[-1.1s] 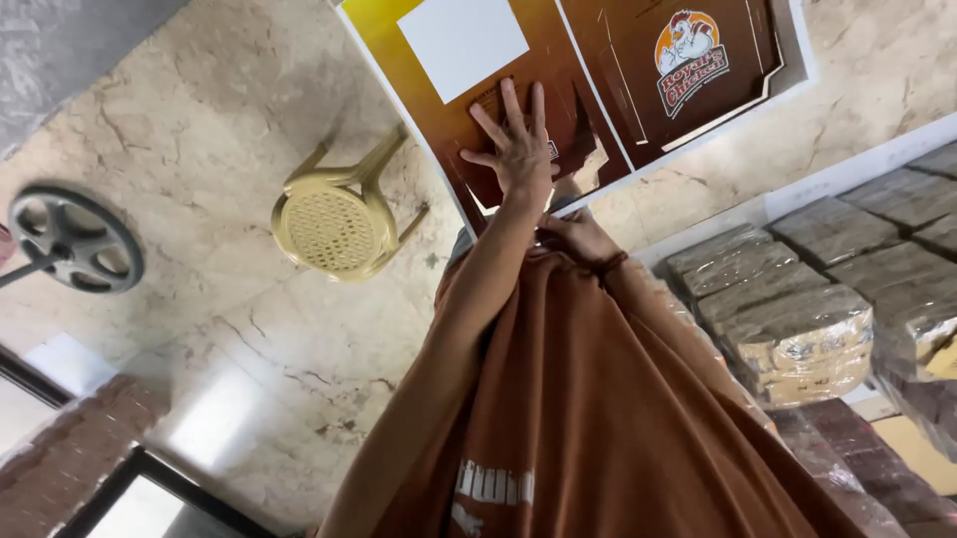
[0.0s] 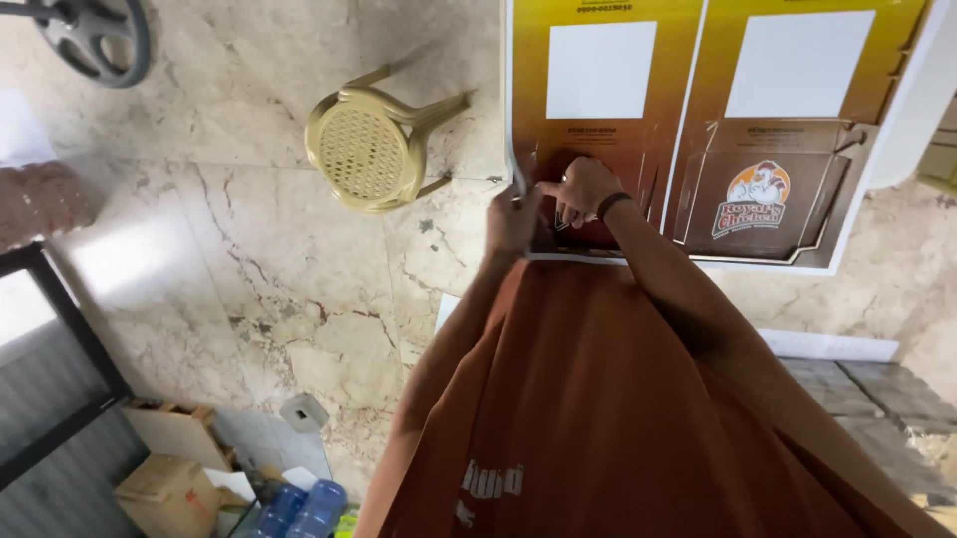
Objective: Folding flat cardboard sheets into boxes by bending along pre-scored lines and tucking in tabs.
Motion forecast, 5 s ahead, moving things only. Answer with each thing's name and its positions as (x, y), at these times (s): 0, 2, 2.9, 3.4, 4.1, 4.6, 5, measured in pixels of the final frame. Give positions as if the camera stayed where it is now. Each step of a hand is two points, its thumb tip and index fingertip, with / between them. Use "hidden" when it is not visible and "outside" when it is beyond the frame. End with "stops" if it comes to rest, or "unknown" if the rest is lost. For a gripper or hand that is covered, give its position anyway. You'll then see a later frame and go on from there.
printed die-cut cardboard sheet: (685, 117) (660, 131) (665, 115) (676, 113) (685, 112) (669, 120) (671, 122)
left hand: (545, 188)/(542, 200) (525, 120)/(536, 126) (486, 193)/(474, 157) (647, 129)/(651, 45) (617, 123)/(651, 43) (666, 149)/(649, 165) (664, 139)/(647, 147)
right hand: (527, 195)/(559, 219) (507, 112)/(537, 115) (642, 188)/(659, 209) (674, 144)/(634, 176) (695, 152)/(670, 185) (662, 191)/(667, 217) (673, 143)/(705, 184)

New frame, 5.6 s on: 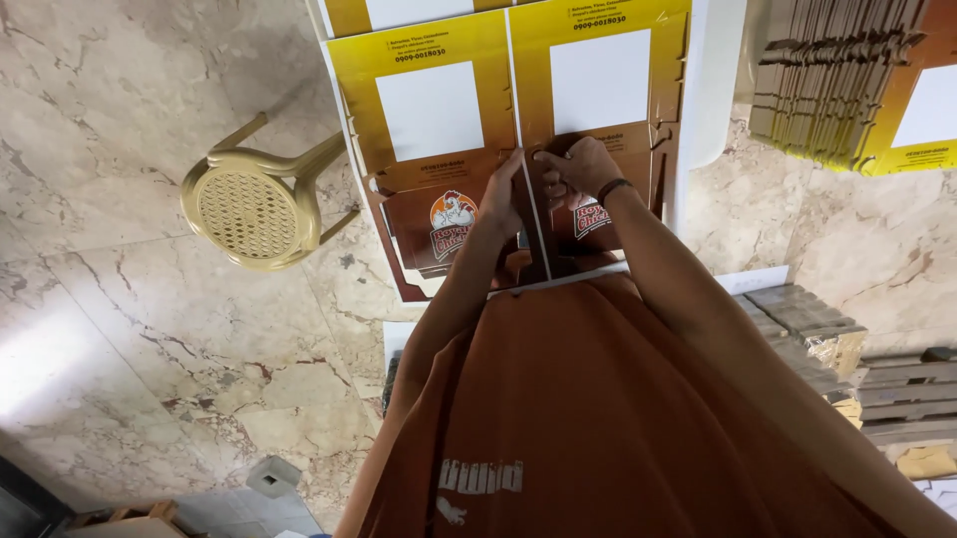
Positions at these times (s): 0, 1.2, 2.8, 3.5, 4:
printed die-cut cardboard sheet: (519, 146) (516, 143) (543, 128) (526, 135) (515, 138)
left hand: (522, 147)/(545, 164) (509, 147)/(527, 161) (534, 132)/(542, 132) (533, 140)/(539, 166) (473, 129)/(461, 138)
right hand: (539, 155)/(572, 179) (536, 155)/(556, 151) unknown

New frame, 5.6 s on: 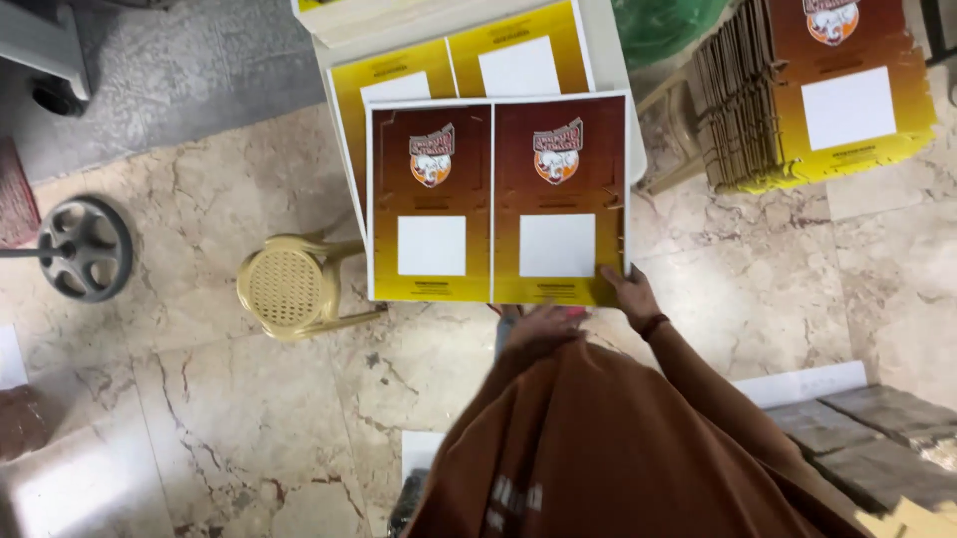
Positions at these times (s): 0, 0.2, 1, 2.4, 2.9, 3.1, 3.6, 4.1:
printed die-cut cardboard sheet: (495, 200) (496, 210) (468, 171) (470, 181) stops
left hand: (581, 332)/(572, 321) (442, 301)/(437, 300) (378, 287)/(357, 264) (594, 236)/(586, 172) (563, 249)/(565, 186) (557, 248)/(565, 190) (547, 209)/(550, 194) (452, 188)/(459, 224)
right hand: (591, 269)/(604, 265) (597, 271)/(611, 261) (596, 238)/(602, 237) (600, 238)/(604, 261) (592, 240)/(608, 262) (590, 259)/(593, 266) (580, 256)/(581, 277) (509, 267)/(510, 276)

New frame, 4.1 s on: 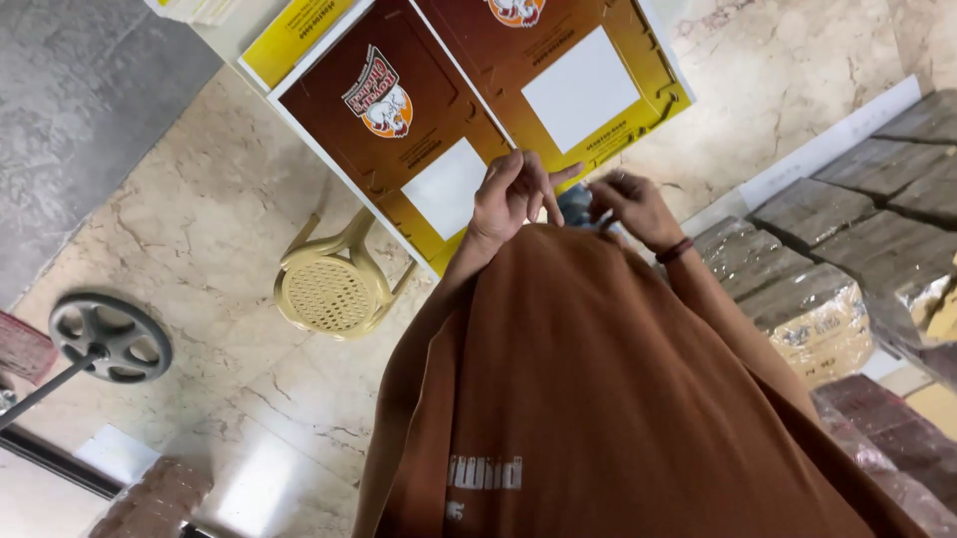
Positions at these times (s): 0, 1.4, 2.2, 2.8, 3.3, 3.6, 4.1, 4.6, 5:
left hand: (520, 151)/(550, 193) (549, 135)/(615, 125) (553, 146)/(613, 127) (551, 133)/(612, 131) (551, 135)/(613, 129) (547, 136)/(613, 128) (535, 127)/(600, 119) (548, 132)/(604, 90) (558, 145)/(602, 91)
right hand: (590, 188)/(589, 194) (588, 163)/(605, 169) (583, 172)/(588, 173) (593, 169)/(601, 176) (555, 186)/(556, 204) (554, 187)/(550, 196) (554, 182)/(545, 187) (556, 179)/(551, 196) (544, 185)/(545, 214)

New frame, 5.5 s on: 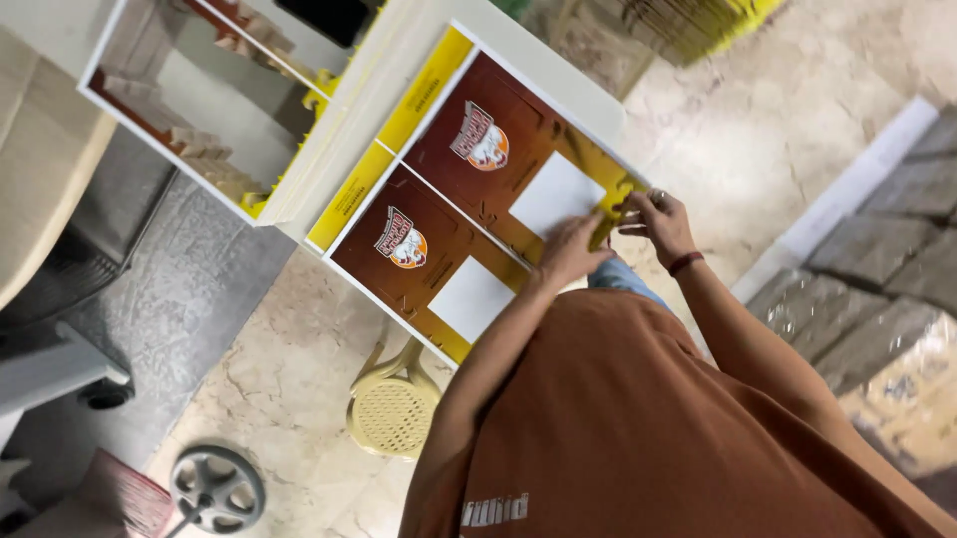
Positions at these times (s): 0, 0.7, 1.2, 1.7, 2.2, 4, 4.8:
printed die-cut cardboard sheet: (467, 214) (480, 222) (466, 212) (465, 212) (474, 217) (487, 217) (490, 232)
brown and yellow flat box blank: (523, 167) (538, 161) (699, 87) outside outside hidden hidden
left hand: (613, 251)/(605, 216) (598, 236)/(579, 221) (612, 228)/(598, 212) (582, 248)/(567, 237) (602, 278)/(584, 298) (537, 257)/(472, 245) (550, 276)/(497, 242)
right hand: (627, 191)/(629, 200) (624, 163)/(627, 168) (809, 40)/(812, 50) outside outside (547, 274)/(552, 277) (549, 280)/(551, 289)

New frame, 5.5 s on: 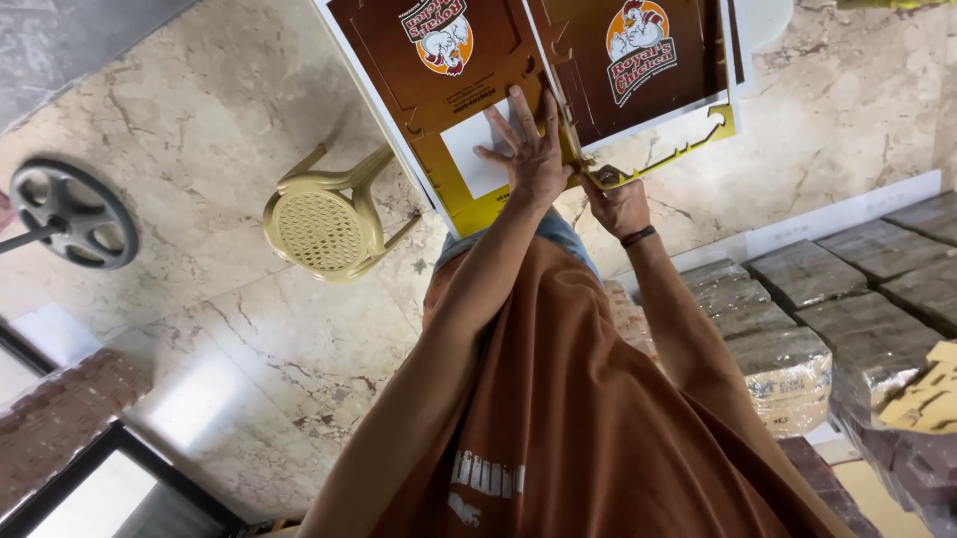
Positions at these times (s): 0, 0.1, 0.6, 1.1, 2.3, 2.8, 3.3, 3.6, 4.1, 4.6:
printed die-cut cardboard sheet: (541, 78) (548, 80) (557, 72) (528, 97) (491, 139) (491, 130) (488, 128) (488, 123) (534, 64) (549, 44)
left hand: (577, 172)/(548, 94) (564, 172)/(550, 94) (568, 182)/(555, 98) (551, 183)/(549, 104) (456, 185)/(516, 179) (453, 187)/(518, 171) (458, 184)/(518, 176) (459, 195)/(519, 176) (477, 207)/(492, 173) (449, 190)/(398, 167)
right hand: (581, 179)/(578, 172) (582, 177)/(582, 180) (571, 175)/(570, 196) (563, 181)/(561, 202) (464, 234)/(466, 238) (454, 230)/(446, 244) (467, 217)/(449, 234) (450, 228)/(439, 271) (513, 231)/(514, 230) (744, 99)/(785, 80)

